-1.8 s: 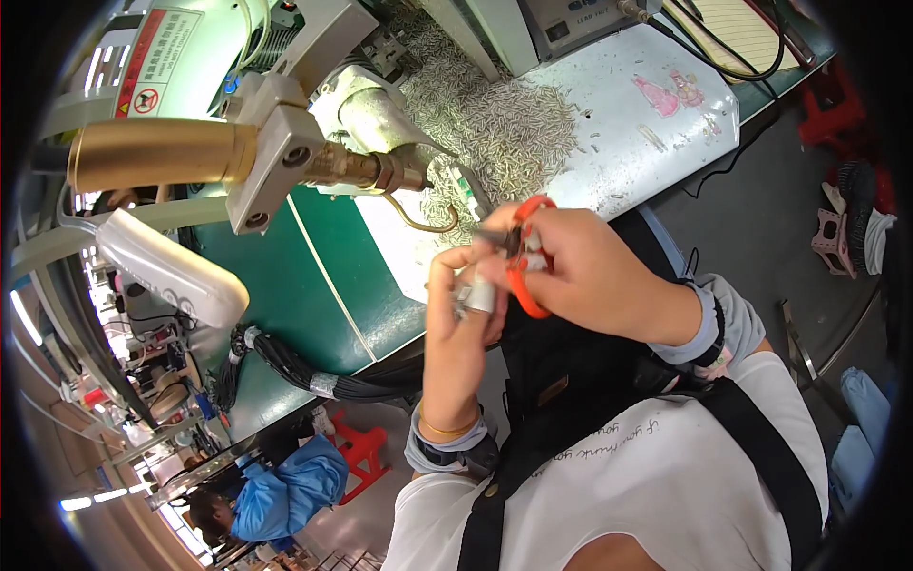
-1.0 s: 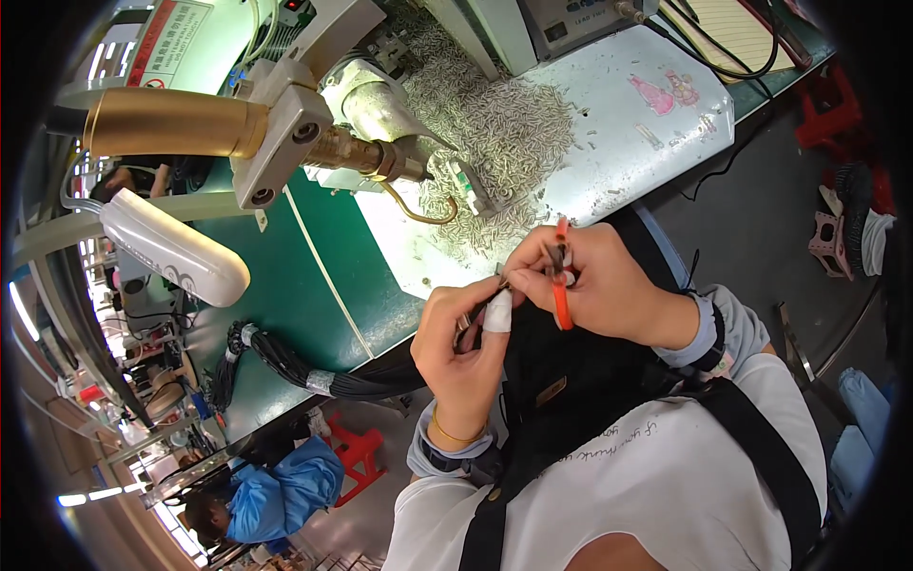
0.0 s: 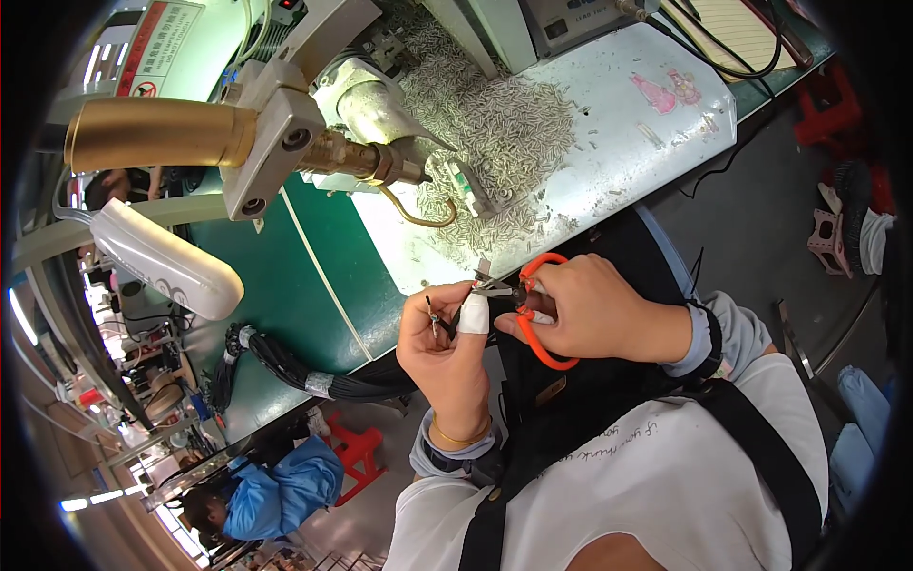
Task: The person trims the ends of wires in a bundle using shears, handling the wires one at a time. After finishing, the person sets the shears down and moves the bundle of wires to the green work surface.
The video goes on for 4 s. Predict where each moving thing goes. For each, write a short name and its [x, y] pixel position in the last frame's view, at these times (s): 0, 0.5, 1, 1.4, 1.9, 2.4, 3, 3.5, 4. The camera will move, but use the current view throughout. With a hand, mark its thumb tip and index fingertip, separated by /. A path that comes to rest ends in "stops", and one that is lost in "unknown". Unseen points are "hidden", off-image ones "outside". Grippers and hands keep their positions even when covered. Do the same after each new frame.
orange-handled shears: [531, 297] [546, 224] [481, 154] [482, 157] [533, 239] [549, 331] [549, 234] [537, 253] [531, 292]
single black wire: [456, 314] [441, 224] [447, 209] [447, 210] [471, 284] [469, 309] [473, 301] [482, 281] [462, 301]
left hand: [479, 301]/[459, 290] [448, 224]/[447, 214] [440, 212]/[438, 201] [435, 207]/[437, 203] [482, 275]/[485, 263] [493, 297]/[482, 278] [493, 297]/[482, 283] [487, 292]/[471, 277] [475, 298]/[461, 285]
right hand: [510, 329]/[550, 309] [508, 240]/[529, 250] [472, 180]/[493, 186] [472, 182]/[498, 187] [522, 235]/[528, 219] [534, 292]/[517, 276] [509, 278]/[511, 278] [503, 267]/[508, 271] [516, 318]/[559, 301]

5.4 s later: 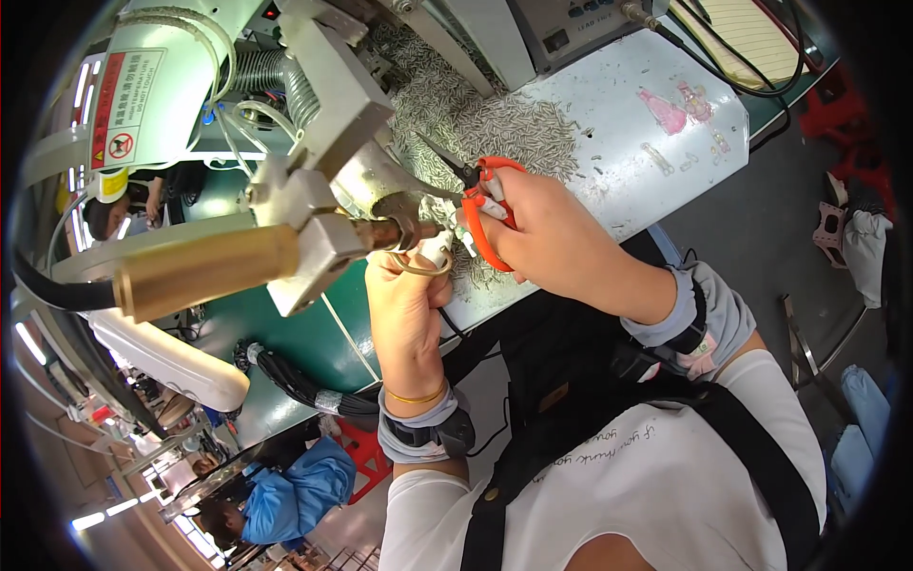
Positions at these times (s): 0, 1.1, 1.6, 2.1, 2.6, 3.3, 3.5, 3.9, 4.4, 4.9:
orange-handled shears: [478, 193] [612, 163] [632, 124] [629, 141] stops
bundle of black wires: [328, 401] [335, 418] outside outside outside [292, 393] [255, 402] [242, 423] [333, 402] [337, 408]
left hand: [431, 238]/[435, 254] [377, 398]/[369, 394] outside outside outside [194, 315]/[204, 303] [225, 332]/[279, 323] [145, 353]/[159, 297] [173, 242]/[179, 238] [255, 308]/[231, 307]
right hand: [476, 216]/[489, 213] [636, 155]/[621, 126] [649, 115]/[672, 100] [367, 443]/[391, 460] [311, 452]/[337, 447] [326, 384]/[322, 367] [304, 408]/[293, 384] [328, 439]/[302, 407] [324, 346]/[325, 327] [374, 416]/[384, 409]

